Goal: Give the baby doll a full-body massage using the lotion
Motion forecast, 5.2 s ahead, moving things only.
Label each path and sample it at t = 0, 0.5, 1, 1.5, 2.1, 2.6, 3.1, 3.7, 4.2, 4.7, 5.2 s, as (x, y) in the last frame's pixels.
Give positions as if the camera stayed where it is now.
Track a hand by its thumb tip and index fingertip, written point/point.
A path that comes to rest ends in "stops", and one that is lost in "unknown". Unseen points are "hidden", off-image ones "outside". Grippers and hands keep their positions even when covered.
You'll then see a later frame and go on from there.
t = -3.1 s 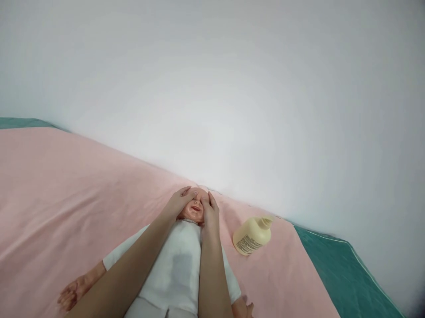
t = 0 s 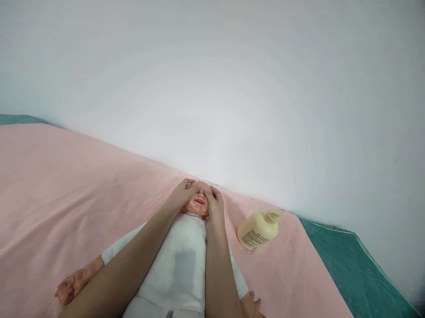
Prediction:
left hand: (199, 186)/(196, 182) (194, 182)/(195, 180) (201, 186)/(195, 182) (194, 183)/(195, 181) (200, 185)/(196, 181) (194, 184)/(195, 180) (200, 182)/(197, 181) (196, 182)/(197, 181) (197, 201)/(192, 190) (195, 206)/(190, 188) (190, 198)/(187, 185)

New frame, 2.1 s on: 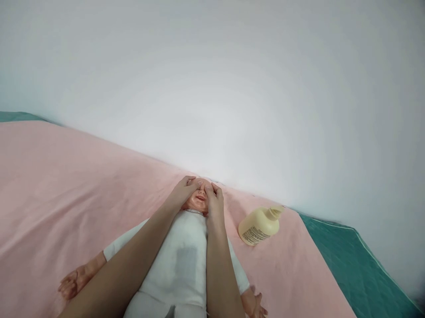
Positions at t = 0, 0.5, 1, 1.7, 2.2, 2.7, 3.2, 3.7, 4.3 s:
left hand: (201, 182)/(197, 178) (195, 181)/(196, 178) (200, 180)/(197, 178) (197, 179)/(197, 179) (198, 198)/(192, 187) (196, 203)/(190, 185) (191, 195)/(188, 182) (197, 197)/(189, 183) (191, 195)/(188, 182)

